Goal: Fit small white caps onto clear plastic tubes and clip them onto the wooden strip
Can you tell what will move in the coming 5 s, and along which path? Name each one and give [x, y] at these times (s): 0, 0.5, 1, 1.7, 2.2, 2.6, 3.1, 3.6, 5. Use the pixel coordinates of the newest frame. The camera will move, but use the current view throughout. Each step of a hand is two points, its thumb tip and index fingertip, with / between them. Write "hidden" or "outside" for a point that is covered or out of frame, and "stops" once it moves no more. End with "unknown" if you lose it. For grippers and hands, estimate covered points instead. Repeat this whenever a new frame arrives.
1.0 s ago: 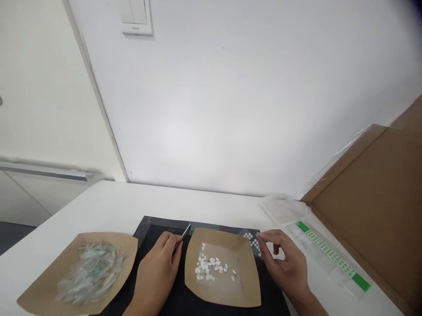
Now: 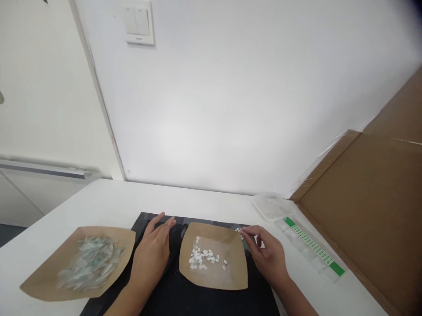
small clear plastic piece: [237, 233] [240, 230] hidden hidden hidden hidden hidden hidden [55, 281]
left hand: [166, 232]/[177, 220] [173, 232]/[177, 218] [163, 232]/[173, 211] [177, 235]/[184, 230] [165, 237]/[178, 213] [171, 230]/[176, 208] [176, 233]/[187, 228] [175, 239]/[183, 236] unknown
right hand: [244, 233]/[243, 231] [246, 230]/[246, 229] [247, 227]/[249, 224] [242, 231]/[244, 229] stops

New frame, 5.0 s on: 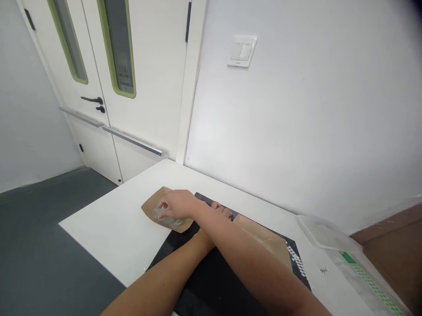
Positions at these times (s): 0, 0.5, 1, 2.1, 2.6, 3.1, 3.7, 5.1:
small clear plastic piece: hidden [160, 208] [207, 196] [267, 252] [268, 252] [268, 254] [269, 257] [268, 251]
right hand: [159, 216]/[161, 210] [163, 210]/[163, 210] [211, 200]/[206, 201] [268, 267]/[269, 255] [274, 258]/[269, 254] [272, 261]/[271, 257] [273, 266]/[273, 259] [274, 255]/[270, 252]

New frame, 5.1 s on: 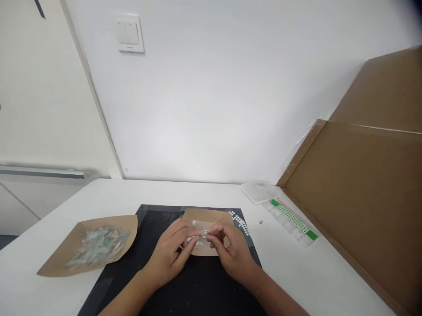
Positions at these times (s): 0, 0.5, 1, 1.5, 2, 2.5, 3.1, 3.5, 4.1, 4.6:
small clear plastic piece: [203, 235] [202, 240] [202, 241] [201, 246] [204, 254] [202, 243] [201, 238] [201, 237] [205, 233] [206, 228]
left hand: [194, 239]/[203, 233] [199, 242]/[203, 240] [199, 238]/[195, 232] [197, 241]/[187, 234] [198, 245]/[183, 241] [197, 242]/[198, 239] [197, 240]/[196, 239] [198, 240]/[198, 240] [187, 231]/[195, 219] [175, 224]/[172, 222]
right hand: [209, 236]/[207, 234] [203, 244]/[210, 240] [205, 241]/[205, 240] [204, 241]/[203, 251] [207, 248]/[208, 256] [204, 244]/[204, 246] [205, 237]/[203, 233] [206, 239]/[203, 238] [209, 236]/[204, 231] [212, 230]/[207, 229]

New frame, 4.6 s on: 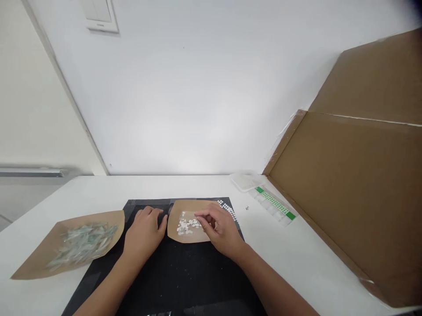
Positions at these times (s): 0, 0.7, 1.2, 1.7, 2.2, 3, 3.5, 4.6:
black nail file: [169, 212] [164, 221] [160, 219] [165, 200] [185, 219] [192, 214] stops
left hand: [164, 215]/[162, 214] [163, 223]/[162, 227] [158, 218]/[158, 223] [163, 207]/[163, 204] [185, 224]/[192, 216] [191, 228]/[192, 220] stops
right hand: [200, 217]/[195, 216] [199, 218]/[195, 218] [199, 220]/[196, 221] [199, 220]/[197, 220] [203, 220]/[199, 220] [200, 220]/[198, 223] [199, 219]/[198, 222] [197, 222]/[200, 228]

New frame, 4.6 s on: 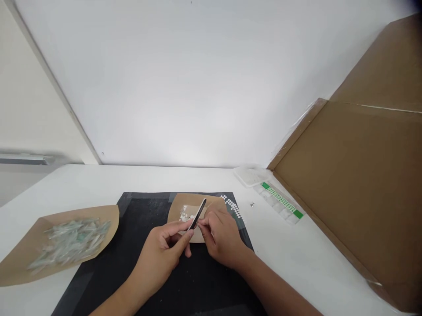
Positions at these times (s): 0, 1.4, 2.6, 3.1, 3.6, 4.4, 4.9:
small clear plastic piece: [198, 222] [200, 218] [195, 221] [197, 217] [201, 212] [201, 215] [198, 220]

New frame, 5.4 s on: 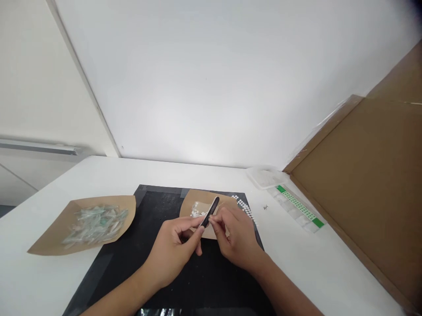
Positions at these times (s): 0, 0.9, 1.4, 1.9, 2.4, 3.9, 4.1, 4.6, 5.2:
black nail file: [209, 215] [209, 214] [203, 216] [204, 215] [209, 213] [201, 219] [201, 219] [202, 218] [203, 215]
small clear plastic piece: [210, 219] [212, 215] [217, 211] [218, 211] [217, 211] [207, 217] [205, 217] [205, 218] [209, 210]
left hand: [207, 227]/[211, 217] [205, 227]/[210, 214] [203, 223]/[208, 213] [205, 223]/[204, 208] [208, 225]/[210, 216] [203, 223]/[205, 239] [202, 222]/[203, 238] [202, 223]/[202, 238] [201, 222]/[200, 242]
right hand: [215, 218]/[220, 227] [216, 216]/[218, 221] [220, 210]/[217, 212] [220, 215]/[222, 217] [220, 214]/[219, 218] [214, 213]/[217, 223] stops

